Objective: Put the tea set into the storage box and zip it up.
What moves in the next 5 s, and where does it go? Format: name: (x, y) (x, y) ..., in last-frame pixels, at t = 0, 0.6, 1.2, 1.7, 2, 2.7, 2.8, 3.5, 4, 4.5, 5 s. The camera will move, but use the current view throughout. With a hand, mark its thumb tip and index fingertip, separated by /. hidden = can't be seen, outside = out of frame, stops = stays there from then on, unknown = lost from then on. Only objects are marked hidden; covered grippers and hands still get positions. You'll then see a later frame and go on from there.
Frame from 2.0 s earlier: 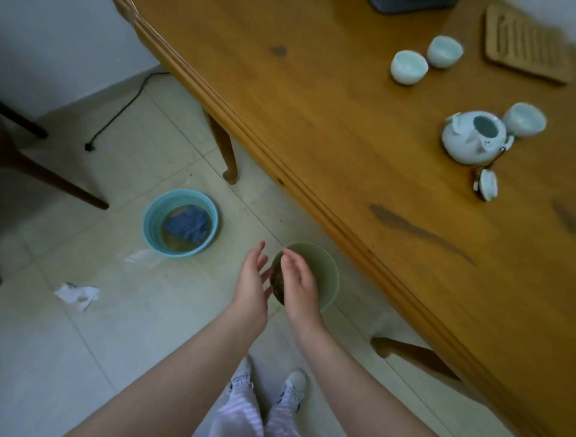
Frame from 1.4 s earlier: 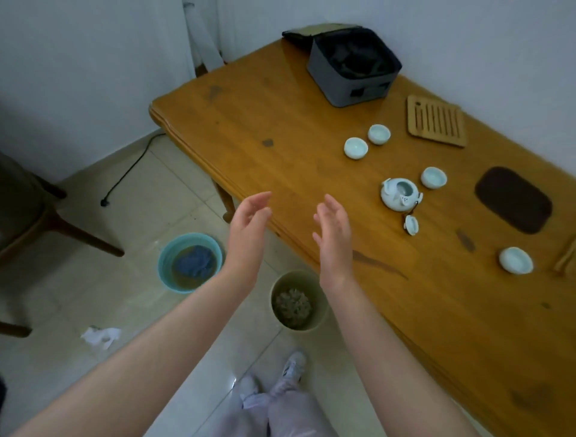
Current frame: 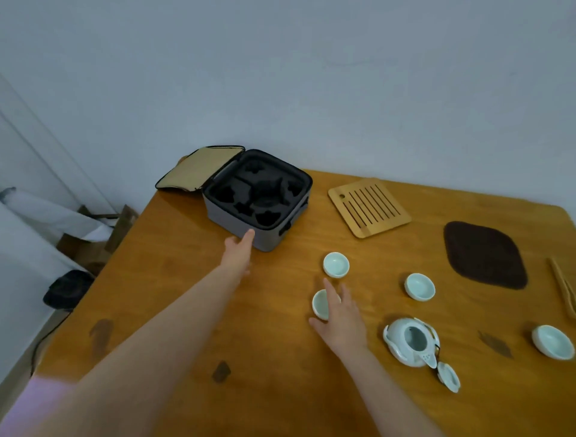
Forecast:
gray zippered storage case: (257, 196) (255, 201) (268, 239) (261, 249) stops
small white teacup: (322, 305) (327, 303) (327, 284) (296, 265) (289, 273) stops
small white teacup: (336, 265) (336, 265) (336, 265) (336, 265) (336, 265) (336, 265) (336, 265) (336, 265) (336, 265) (336, 266) (293, 244)
left hand: (250, 230)/(235, 237) (250, 224)/(228, 222) (230, 257)/(220, 245) (225, 256)/(208, 229) (248, 262)/(242, 239) (250, 265)/(243, 242) (249, 265)/(243, 243) (290, 276)/(285, 275) (288, 281)/(277, 270) (286, 278)/(277, 273) (283, 235)/(288, 234)
right hand: (310, 314)/(328, 274) (314, 310)/(333, 290) (308, 286)/(333, 267) (286, 275)/(301, 243) (283, 282)/(294, 264) (254, 268)/(268, 239) (257, 267)/(270, 239) (310, 275)/(319, 260) (343, 271)/(355, 268) (343, 275)/(346, 271) (303, 236)/(302, 237)

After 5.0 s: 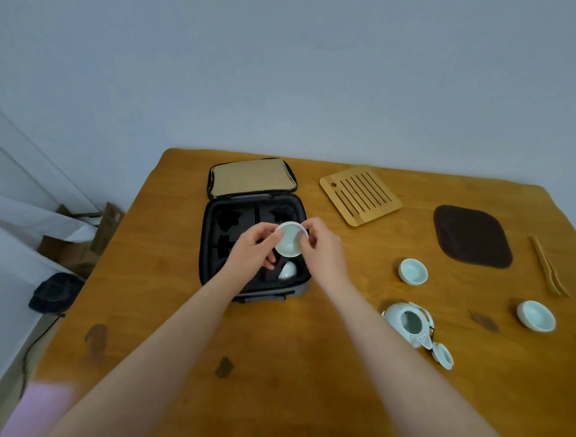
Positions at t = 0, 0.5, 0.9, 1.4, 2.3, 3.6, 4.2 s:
small white teacup: (291, 239) (223, 255) (226, 264) (227, 272) (232, 279) hidden hidden
small white teacup: (413, 271) (413, 271) (413, 271) (413, 271) (413, 271) (382, 243) (281, 205)
left hand: (280, 230)/(284, 229) (227, 261)/(213, 241) (239, 273)/(226, 245) (228, 273)/(220, 260) (223, 258)/(225, 258) (244, 261)/(248, 247) (235, 262)/(242, 246)
right hand: (300, 230)/(299, 231) (240, 242)/(234, 238) (226, 254)/(224, 261) (233, 270)/(236, 271) (279, 257)/(279, 260) (394, 251)/(394, 245) (300, 204)/(292, 191)

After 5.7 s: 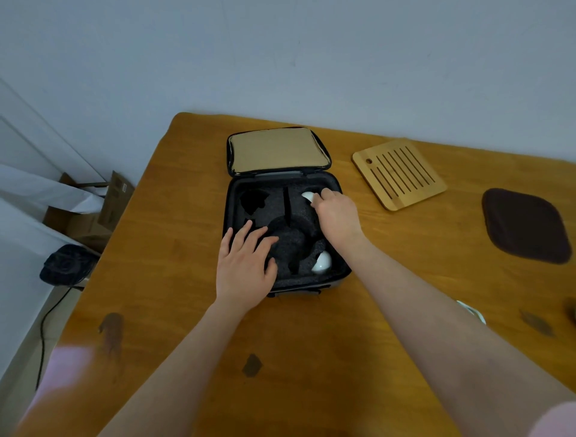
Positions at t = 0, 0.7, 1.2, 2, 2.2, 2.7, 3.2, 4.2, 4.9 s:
small white teacup: outside outside outside outside outside (447, 266) (282, 205) (255, 197) (258, 202)
left hand: (271, 256)/(273, 240) (341, 252)/(347, 234) (544, 312)/(552, 295) outside/(575, 297) (565, 301)/(565, 291) (435, 260)/(435, 251) (273, 211)/(269, 198) (251, 210)/(253, 201) (260, 210)/(255, 212)
right hand: (329, 214)/(325, 213) (388, 243)/(384, 236) (554, 311)/(549, 303) outside outside (460, 272)/(461, 268) (294, 201)/(288, 194) (262, 196)/(263, 188) (271, 202)/(269, 203)

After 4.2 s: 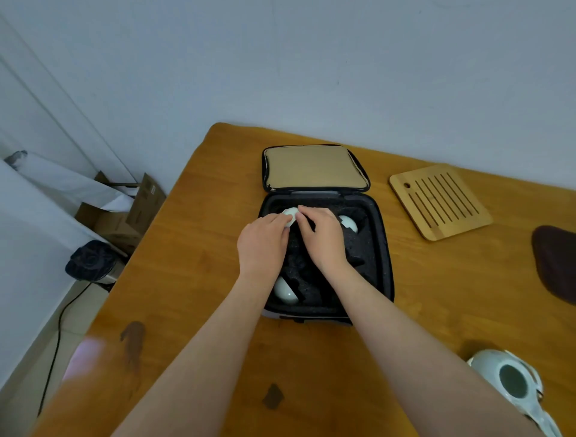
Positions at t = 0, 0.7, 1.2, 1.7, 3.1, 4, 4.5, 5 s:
white ceramic teapot: (508, 380) (508, 380) (508, 380) (516, 385) (510, 385) (501, 383) (498, 378) (484, 373)
white teapot lid: (551, 425) (551, 425) (551, 425) (550, 429) (510, 377) (497, 372) (501, 372) (485, 367)
left hand: (285, 228)/(288, 219) (294, 229)/(289, 230) (432, 310)/(438, 296) (515, 413)/(515, 370) (506, 380)/(503, 380) (503, 382)/(503, 394) (493, 378)/(482, 372) (469, 373)/(458, 366)
right hand: (298, 214)/(298, 205) (307, 221)/(304, 222) (460, 318)/(455, 308) outside/(550, 404) (528, 364)/(520, 373) (511, 361)/(501, 357) (540, 363)/(528, 358) (521, 368)/(526, 390)

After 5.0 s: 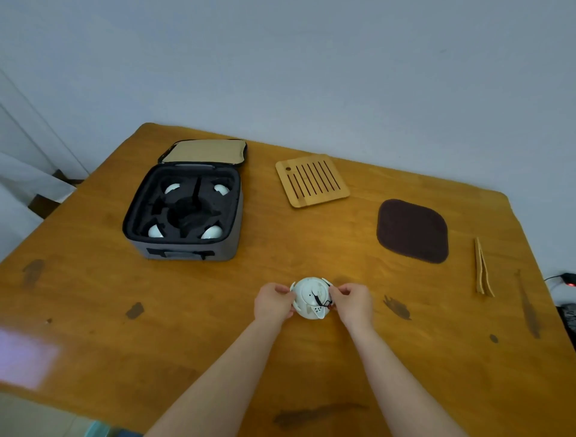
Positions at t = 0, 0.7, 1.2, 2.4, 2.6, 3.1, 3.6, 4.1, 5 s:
white ceramic teapot: (311, 298) (215, 223) (190, 215) (197, 222) (195, 221) (190, 221) (190, 221) (190, 221) hidden
white teapot lid: (312, 294) (216, 218) (190, 210) (198, 217) (196, 216) (192, 217) (192, 217) (192, 217) hidden
slotted bamboo tea tray: (311, 180) (311, 180) (311, 180) (311, 180) (311, 180) (311, 180) (312, 181) (311, 180) (224, 199)
left hand: (290, 293)/(286, 290) (190, 215)/(194, 213) (169, 205)/(172, 206) (160, 216)/(167, 219) (165, 213)/(172, 215) (258, 220)/(265, 217) (307, 206)/(294, 205) (307, 196)/(288, 197) (180, 206)/(171, 200)
right hand: (332, 290)/(334, 306) (236, 217)/(230, 226) (208, 208)/(201, 217) (219, 219)/(212, 223) (205, 211)/(204, 213) (305, 235)/(301, 226) (405, 270)/(399, 260) (390, 255)/(385, 243) (263, 214)/(267, 210)

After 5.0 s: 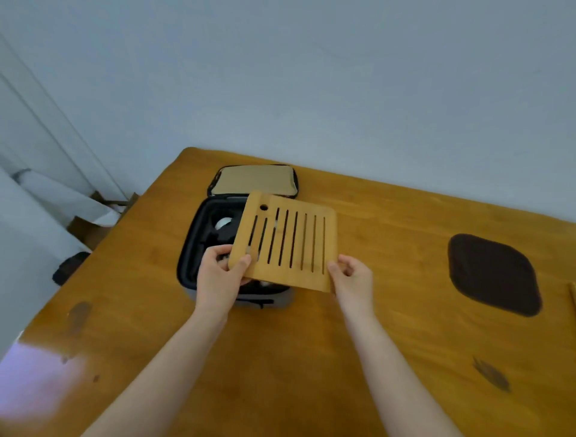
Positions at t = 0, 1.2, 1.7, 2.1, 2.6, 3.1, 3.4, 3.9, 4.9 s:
slotted bamboo tea tray: (286, 241) (241, 244) stops
bamboo tea tongs: outside outside outside outside (570, 305) (460, 254) (336, 238) (275, 227) (270, 245)
left hand: (245, 254)/(234, 245) (215, 275)/(212, 253) (370, 310)/(377, 289) (432, 336)/(437, 314) (405, 335)/(408, 316) (321, 313)/(322, 290) (259, 284)/(261, 262) (242, 275)/(253, 259) (470, 298)/(468, 277)
right hand: (333, 260)/(335, 254) (314, 266)/(317, 252) (462, 315)/(463, 298) (556, 330)/(557, 315) outside/(568, 323) (457, 279)/(460, 261) (332, 256)/(334, 238) (268, 243)/(271, 232) (517, 300)/(526, 288)

